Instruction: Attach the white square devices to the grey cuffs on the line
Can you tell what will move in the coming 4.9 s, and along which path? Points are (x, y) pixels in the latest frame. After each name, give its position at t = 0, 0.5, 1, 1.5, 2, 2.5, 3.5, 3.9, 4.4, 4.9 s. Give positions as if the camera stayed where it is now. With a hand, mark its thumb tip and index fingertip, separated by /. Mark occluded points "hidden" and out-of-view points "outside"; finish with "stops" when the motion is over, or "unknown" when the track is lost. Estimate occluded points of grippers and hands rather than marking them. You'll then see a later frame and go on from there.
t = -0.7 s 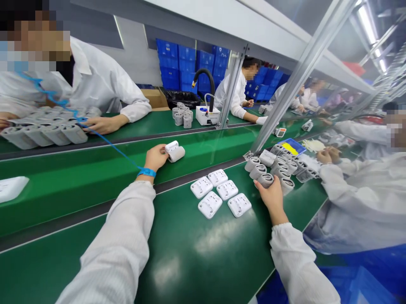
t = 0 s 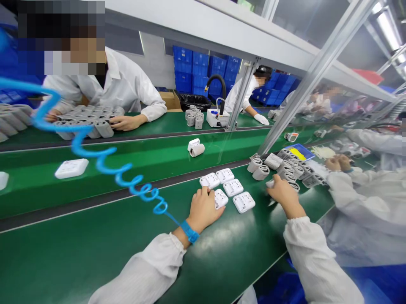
white square device: (219, 198) (202, 184) (199, 186) (203, 189) (206, 190) (208, 189) (205, 193) (209, 191) (218, 186) (206, 140)
grey cuff: (271, 185) (216, 191) (207, 191) (209, 193) (212, 196) (206, 201) (206, 207) (210, 206) (219, 200) (208, 146)
left hand: (223, 207)/(216, 195) (205, 193)/(196, 178) (203, 192)/(200, 182) (207, 199)/(205, 183) (208, 204)/(210, 187) (210, 207)/(210, 192) (216, 208)/(214, 194) (212, 209)/(213, 193) (214, 208)/(218, 189) (201, 149)/(204, 142)
right hand: (268, 188)/(272, 179) (222, 193)/(223, 180) (212, 196)/(217, 185) (214, 195)/(217, 185) (212, 195)/(217, 191) (218, 203)/(216, 185) (218, 205)/(215, 187) (217, 207)/(215, 186) (222, 205)/(218, 182) (256, 172)/(271, 167)

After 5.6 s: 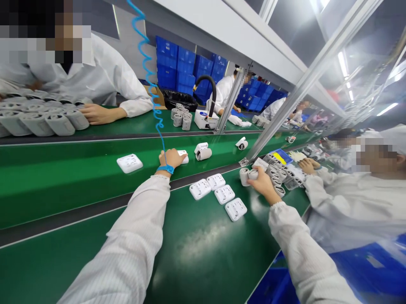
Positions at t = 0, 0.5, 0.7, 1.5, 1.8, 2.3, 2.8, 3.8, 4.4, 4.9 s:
white square device: (182, 157) (185, 164) (183, 178) (189, 200) (195, 200) (199, 202) (197, 199) (201, 201) (146, 151) (161, 149)
grey cuff: (253, 176) (251, 184) (250, 186) (206, 204) (207, 205) (207, 208) (198, 212) (205, 219) (150, 162) (163, 159)
white square device: (129, 163) (129, 163) (129, 163) (129, 163) (129, 163) (129, 163) (129, 163) (129, 163) (129, 163) (175, 150)
left hand: (186, 155)/(177, 154) (189, 162)/(179, 156) (188, 172)/(178, 167) (194, 206)/(191, 193) (195, 211)/(195, 192) (198, 220)/(201, 195) (202, 220)/(204, 203) (198, 229)/(197, 216) (122, 164)/(131, 151) (145, 174)/(148, 171)
right hand: (249, 181)/(253, 171) (248, 190)/(252, 179) (252, 195)/(254, 182) (208, 213)/(207, 193) (209, 213)/(206, 194) (205, 210)/(208, 203) (212, 215)/(209, 196) (203, 224)/(203, 199) (209, 164)/(210, 157) (204, 146)/(207, 146)

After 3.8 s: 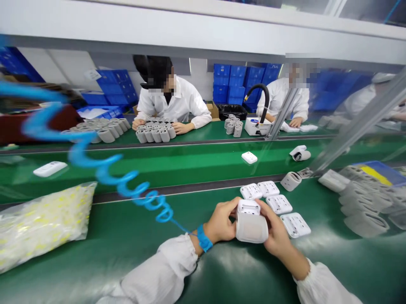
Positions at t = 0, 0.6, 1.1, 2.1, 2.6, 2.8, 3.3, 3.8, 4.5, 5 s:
white square device: (249, 208) (191, 153) (284, 149) stops
grey cuff: (252, 228) (191, 162) (288, 155) stops
white square device: (249, 157) (249, 157) (254, 153) (224, 193) (226, 196) (224, 197) (231, 200) (234, 202) (237, 195) (250, 202)
grey cuff: (291, 181) (291, 181) (294, 181) (300, 182) (242, 204) (241, 204) (244, 206) (244, 215) (238, 210) (245, 218)
left hand: (250, 227)/(250, 214) (193, 162)/(198, 153) (207, 171)/(208, 169) (226, 194)/(218, 187) (233, 204)/(226, 190) (234, 206)/(230, 191) (238, 218)/(236, 195) (237, 222)/(242, 196) (237, 214)/(235, 199) (233, 218)/(238, 206)
right hand: (253, 226)/(254, 201) (259, 170)/(261, 163) (254, 152)/(258, 152) (292, 179)/(295, 174) (245, 207)/(245, 192) (244, 207)/(245, 192) (242, 206)/(244, 197) (242, 206)/(244, 207) (253, 205)/(238, 204) (250, 221)/(239, 211)

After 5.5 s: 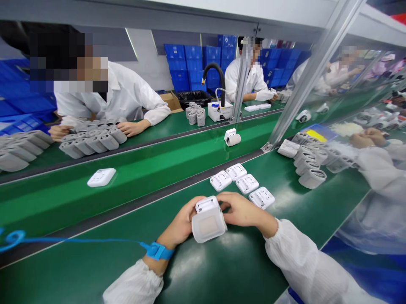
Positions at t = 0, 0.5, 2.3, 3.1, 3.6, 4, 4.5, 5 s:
white square device: (207, 205) (207, 201) (225, 137) stops
grey cuff: (209, 225) (211, 219) (230, 142) stops
white square device: (101, 177) (101, 177) (144, 158) (147, 203) (149, 201) (153, 205) (162, 208) (153, 208)
grey cuff: hidden (313, 179) (295, 184) (184, 205) (181, 204) (184, 203) (191, 207) (168, 220)
left hand: (211, 223)/(209, 201) (214, 219)/(209, 199) (160, 158)/(151, 155) (185, 193)/(182, 186) (186, 194)/(181, 193) (190, 203)/(189, 184) (197, 210)/(197, 188) (192, 206)/(195, 190)
right hand: (219, 219)/(209, 208) (218, 211)/(208, 190) (281, 183)/(283, 171) (200, 198)/(200, 185) (198, 200)/(198, 188) (198, 198)/(199, 187) (197, 197)/(206, 193) (204, 197)/(203, 185)

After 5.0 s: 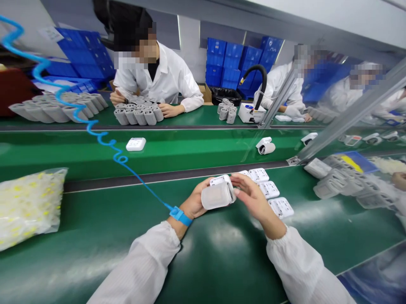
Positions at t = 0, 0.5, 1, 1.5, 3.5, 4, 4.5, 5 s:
white square device: (219, 181) (229, 186) (228, 191) (224, 192) (298, 143) stops
grey cuff: (218, 196) (229, 203) (230, 209) (225, 210) (300, 149) stops
white square device: (136, 144) (136, 144) (136, 144) (136, 144) (192, 154) (209, 186) (215, 186) (223, 190)
left hand: (222, 193)/(222, 181) (229, 202)/(227, 186) (223, 211)/(226, 198) (219, 213)/(222, 195) (199, 155)/(193, 151) (215, 192)/(209, 178) (218, 198)/(217, 181) (222, 208)/(226, 184)
right hand: (236, 188)/(233, 178) (233, 202)/(228, 180) (237, 212)/(231, 190) (233, 215)/(226, 188) unknown

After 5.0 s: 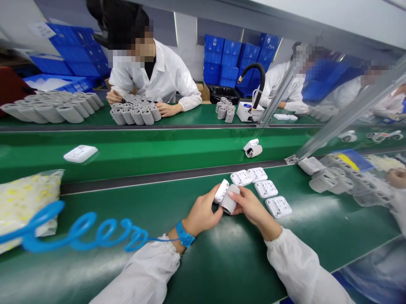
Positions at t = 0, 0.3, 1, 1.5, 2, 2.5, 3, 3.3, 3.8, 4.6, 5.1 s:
white square device: (221, 191) (223, 193) (239, 189) (238, 194) (234, 194) (248, 206) (243, 158) (218, 135) (234, 143) stops
grey cuff: (231, 199) (231, 201) (230, 203) (238, 211) (235, 210) (245, 221) (246, 167) (220, 145) (244, 151) stops
white square device: (81, 154) (81, 154) (81, 154) (81, 154) (81, 154) (81, 154) (81, 154) (81, 154) (81, 154) (192, 152) (225, 183)
grey cuff: hidden hidden hidden hidden (326, 182) (326, 182) (326, 182) (331, 179) (311, 182) (260, 191) (234, 195)
left hand: (221, 207)/(225, 184) (220, 208)/(227, 185) (222, 204)/(227, 191) (230, 210)/(228, 194) (228, 212)/(230, 196) (228, 213)/(229, 197) (207, 162)/(200, 153) (203, 152)/(203, 144) (204, 152)/(206, 139) (189, 150)/(190, 151) (222, 191)/(217, 177)
right hand: (227, 191)/(227, 192) (227, 191)/(228, 196) (234, 203)/(231, 187) (233, 208)/(227, 187) (235, 207)/(229, 186) (234, 207)/(229, 187) (323, 183)/(339, 185) (315, 177)/(332, 183) unknown

